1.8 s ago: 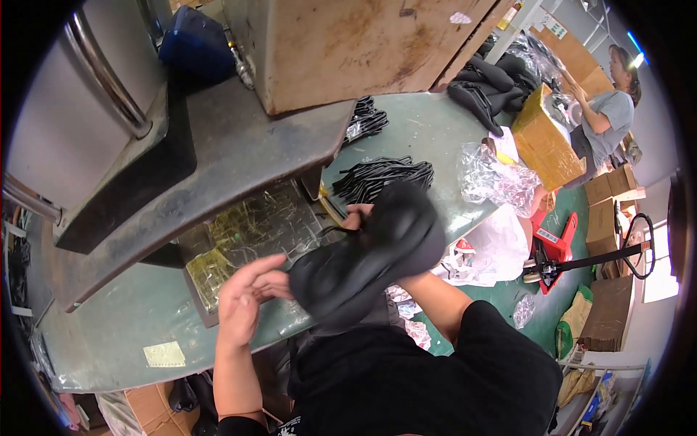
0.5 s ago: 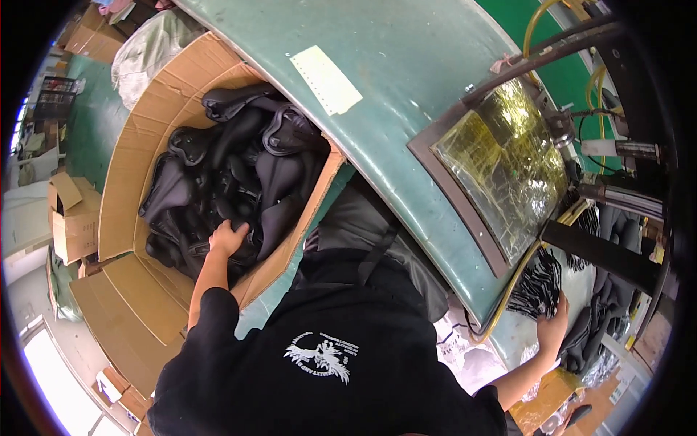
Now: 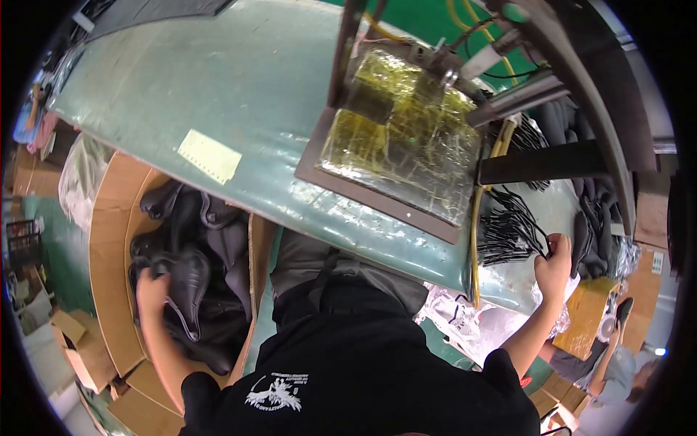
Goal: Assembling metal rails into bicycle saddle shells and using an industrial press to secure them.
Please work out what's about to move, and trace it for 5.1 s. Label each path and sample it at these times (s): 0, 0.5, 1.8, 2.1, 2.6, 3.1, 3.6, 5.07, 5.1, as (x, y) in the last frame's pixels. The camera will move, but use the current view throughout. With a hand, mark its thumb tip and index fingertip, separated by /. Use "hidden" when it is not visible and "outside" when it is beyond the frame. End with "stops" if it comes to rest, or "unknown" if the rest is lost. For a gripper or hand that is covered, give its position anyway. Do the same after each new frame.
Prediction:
black bicycle saddle: (185, 283) (349, 198) (405, 275) (407, 279) (403, 289) (429, 240) (426, 121) hidden hidden
bent black metal saddle rail: (530, 231) (558, 244) (416, 301) (414, 309) (413, 314) (436, 234) (437, 108) hidden hidden
left hand: (163, 277)/(157, 270) (300, 200)/(324, 204) (371, 266)/(382, 243) (366, 276)/(384, 249) (371, 290)/(399, 268) (385, 231)/(398, 208) (412, 126)/(395, 128) (407, 267)/(424, 250) (403, 275)/(421, 256)
right hand: (543, 259)/(550, 242) (557, 278)/(568, 262) (422, 306)/(429, 280) (427, 304)/(427, 292) (410, 311)/(412, 300) (435, 256)/(469, 214) (423, 148)/(445, 126) (581, 198)/(585, 199) (591, 192)/(592, 193)

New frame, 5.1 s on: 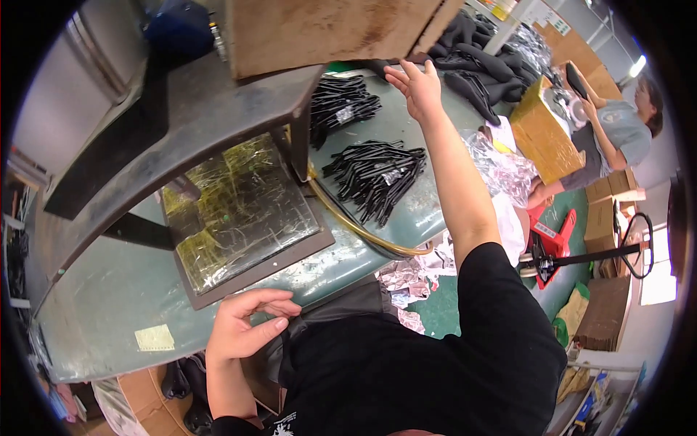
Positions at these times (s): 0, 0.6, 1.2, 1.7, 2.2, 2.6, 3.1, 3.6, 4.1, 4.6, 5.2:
black bicycle saddle with green sticker: hidden hidden hidden (191, 387) (267, 287) (287, 300) (301, 308) (301, 318) (301, 319) (250, 256) (216, 203)
bent black metal saddle rail: hidden hidden (394, 146) (397, 184) (361, 217) (322, 281) (328, 318) (328, 333) (320, 335) (249, 244) (213, 187)
left hand: (284, 321)/(287, 294) (244, 404)/(241, 411) (265, 372)/(268, 372) (195, 391)/(197, 408) (246, 339)/(241, 335) (257, 303)/(238, 283) (281, 323)/(269, 305) (272, 338)/(277, 311) (286, 340)/(288, 310) (226, 280)/(226, 262) (211, 222)/(207, 228)
right hand: (397, 60)/(411, 56) (424, 166)/(400, 142) (426, 148)/(409, 131) (394, 207)/(388, 179) (368, 244)/(356, 207) (338, 303)/(314, 258) (335, 304)/(322, 297) (331, 324)/(318, 320) (315, 339)/(309, 330) (272, 275)/(263, 222) (231, 219)/(231, 190)

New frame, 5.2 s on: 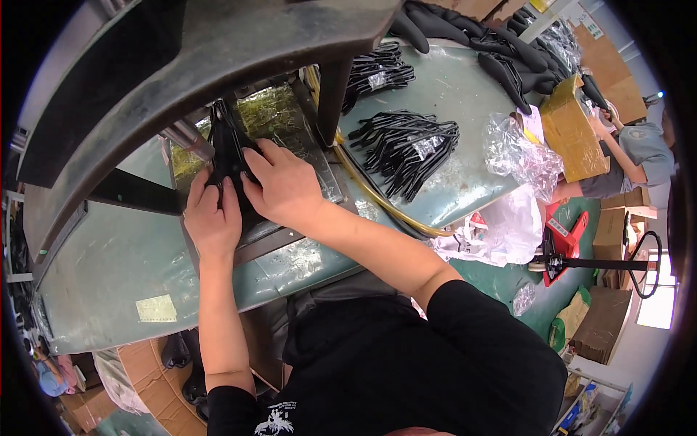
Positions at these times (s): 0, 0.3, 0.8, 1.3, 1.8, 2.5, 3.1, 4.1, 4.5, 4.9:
black bicycle saddle with green sticker: (231, 161) (237, 176) (302, 240) (464, 26) hidden hidden hidden hidden hidden hidden
black bicycle saddle with green sticker: hidden hidden hidden hidden hidden hidden hidden (238, 259) (269, 267) (313, 291)
bent black metal saddle rail: (229, 144) (234, 165) (292, 195) hidden hidden hidden hidden hidden hidden hidden
bent black metal saddle rail: hidden hidden hidden hidden hidden hidden (403, 127) (359, 209) (317, 273) (340, 303)
left hand: (224, 182)/(219, 189) (223, 190)/(202, 179) (256, 230)/(263, 209) (243, 282)/(250, 264) (220, 371)/(217, 374) (286, 375)/(274, 377) (261, 377)/(272, 380) (204, 275)/(185, 261) (247, 288)/(237, 278) (287, 314)/(279, 289)
right hand: (247, 180)/(249, 148) (244, 184)/(264, 137) (336, 201)/(326, 158) (459, 55)/(458, 56) (419, 107)/(398, 88) (440, 129)/(419, 106) (437, 153)/(425, 116) (383, 230)/(362, 190) (326, 256)/(309, 240) (350, 282)/(337, 276)

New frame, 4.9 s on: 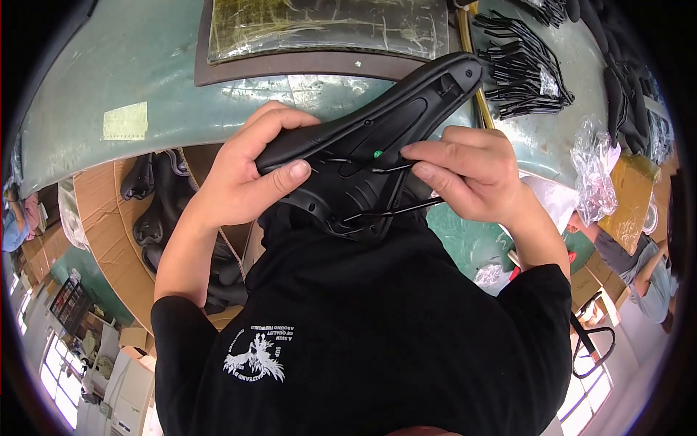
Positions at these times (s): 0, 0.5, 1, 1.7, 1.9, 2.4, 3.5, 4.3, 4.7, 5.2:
black bicycle saddle with green sticker: (365, 153) (363, 167) (356, 167) (344, 155) (338, 58) outside outside hidden hidden hidden
bent black metal saddle rail: (392, 187) (384, 215) (378, 209) (357, 195) (345, 39) outside outside hidden hidden hidden
left hand: (311, 169)/(313, 128) (311, 189)/(328, 146) (315, 185)/(337, 141) (301, 180)/(320, 130) (268, 64)/(282, 49) outside outside (242, 138)/(247, 114) (153, 207)/(152, 201) (217, 189)/(206, 192)
right hand: (419, 168)/(409, 151) (388, 207)/(384, 192) (376, 203)/(381, 188) (354, 184)/(363, 168) (358, 72)/outside outside (420, 14)/outside (587, 17)/(584, 14) outside (575, 106)/(565, 61)

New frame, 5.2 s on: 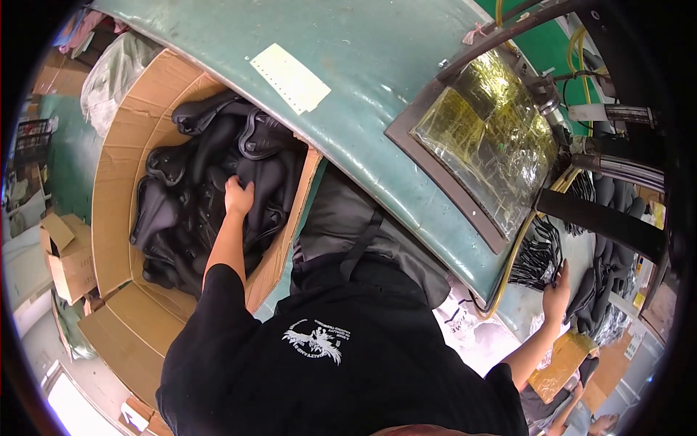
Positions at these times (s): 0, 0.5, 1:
black bicycle saddle: (267, 134) (271, 142) (201, 141)
bent black metal saddle rail: hidden (555, 243) (567, 257)
left hand: (251, 186)/(237, 179) (265, 134)/(254, 136) (181, 181)/(182, 165)
right hand: (553, 290)/(564, 259) (553, 259)/(566, 236) (551, 280)/(570, 268)

